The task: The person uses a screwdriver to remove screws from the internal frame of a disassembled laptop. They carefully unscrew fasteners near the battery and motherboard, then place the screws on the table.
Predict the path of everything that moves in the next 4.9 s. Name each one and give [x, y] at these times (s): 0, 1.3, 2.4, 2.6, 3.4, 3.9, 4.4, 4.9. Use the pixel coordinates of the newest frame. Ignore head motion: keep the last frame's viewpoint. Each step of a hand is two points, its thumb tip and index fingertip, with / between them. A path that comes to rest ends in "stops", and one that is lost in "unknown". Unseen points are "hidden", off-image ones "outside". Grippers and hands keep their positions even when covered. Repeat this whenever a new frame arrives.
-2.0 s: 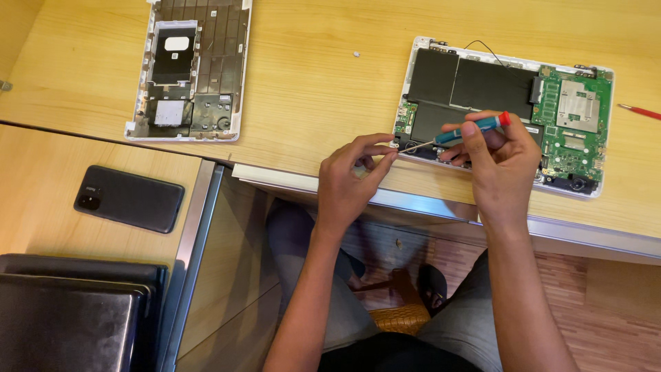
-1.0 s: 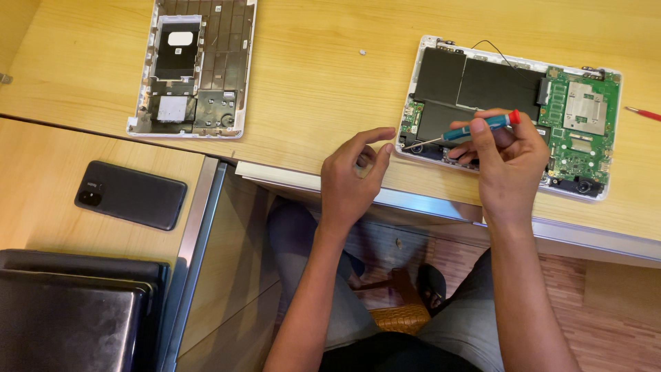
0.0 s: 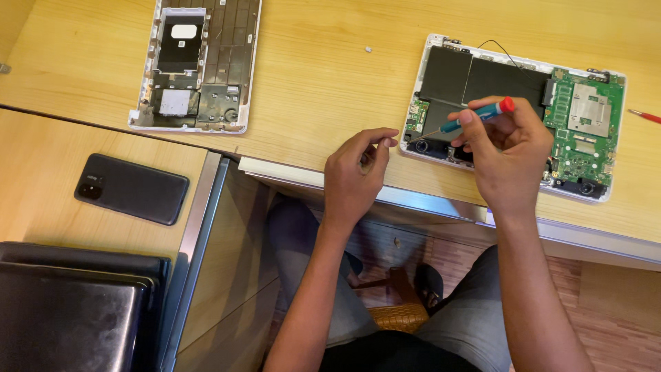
teal precision screwdriver with red cap: [460, 123] [458, 123] [477, 128] [478, 129] [478, 130] [482, 128] [488, 128] [491, 128]
left hand: [384, 143]/[397, 136] [383, 143]/[395, 137] [400, 149]/[402, 148] [399, 147]/[398, 144] [399, 133]/[398, 134] stops
right hand: [464, 110]/[472, 111] [461, 108]/[471, 111] [488, 111]/[491, 115] [488, 113]/[492, 114] [488, 120]/[492, 117] [495, 116]/[495, 114] [507, 115]/[506, 114] [511, 116]/[509, 114]

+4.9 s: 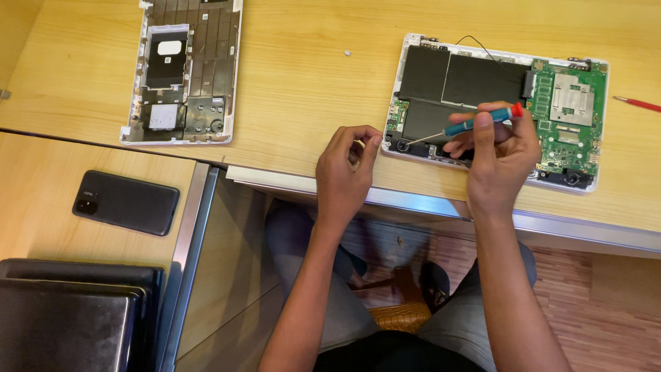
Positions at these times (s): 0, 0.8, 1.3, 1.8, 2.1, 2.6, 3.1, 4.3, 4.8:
teal precision screwdriver with red cap: [466, 125] [455, 127] [459, 126] [457, 127] [466, 125] [464, 127] [463, 127] [458, 148] [462, 145]
left hand: [378, 137]/[377, 137] [378, 137]/[377, 138] [378, 137]/[377, 137] [378, 137]/[377, 137] [375, 139]/[376, 140] [378, 138]/[377, 138] [379, 139]/[376, 138] [381, 136]/[378, 135] [390, 118]/[395, 120]
right hand: [484, 112]/[483, 110] [465, 114]/[469, 113] [472, 115]/[475, 113] [468, 115]/[472, 113] [486, 110]/[486, 113] [486, 114]/[484, 111] [484, 114]/[484, 113] [449, 114]/[439, 127] [457, 113]/[453, 139]

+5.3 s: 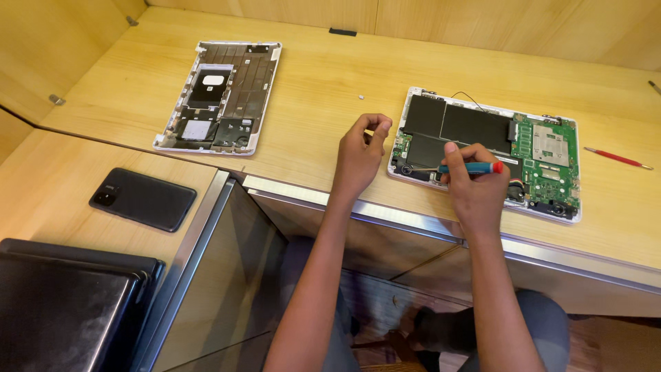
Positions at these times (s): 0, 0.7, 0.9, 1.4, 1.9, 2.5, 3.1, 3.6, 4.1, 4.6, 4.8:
left hand: [385, 122]/[390, 123] [388, 123]/[391, 125] [387, 124]/[390, 126] [392, 132]/[394, 132] [386, 124]/[388, 128] [378, 120]/[381, 128] [386, 127]/[387, 134] stops

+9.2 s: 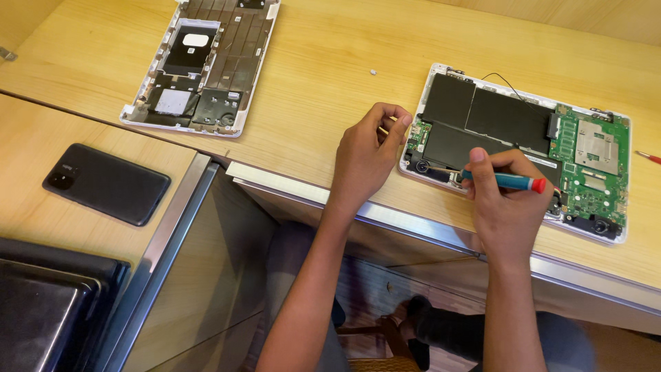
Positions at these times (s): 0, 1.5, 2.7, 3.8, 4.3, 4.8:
left hand: [406, 118]/[406, 126] [418, 125]/[416, 136] [414, 123]/[412, 131] stops
right hand: [477, 146]/[473, 172] [476, 148]/[473, 171] [492, 148]/[485, 171] [484, 147]/[476, 173] [486, 149]/[478, 172] [495, 147]/[487, 172]

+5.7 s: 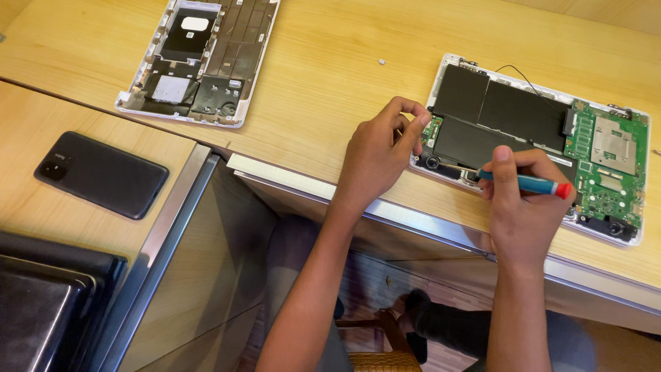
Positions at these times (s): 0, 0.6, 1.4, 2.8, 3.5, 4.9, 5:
right hand: [503, 145]/[492, 170] [498, 145]/[490, 171] [500, 145]/[490, 172] [498, 145]/[490, 175] [492, 145]/[488, 171] [491, 146]/[479, 174] [492, 146]/[481, 172]

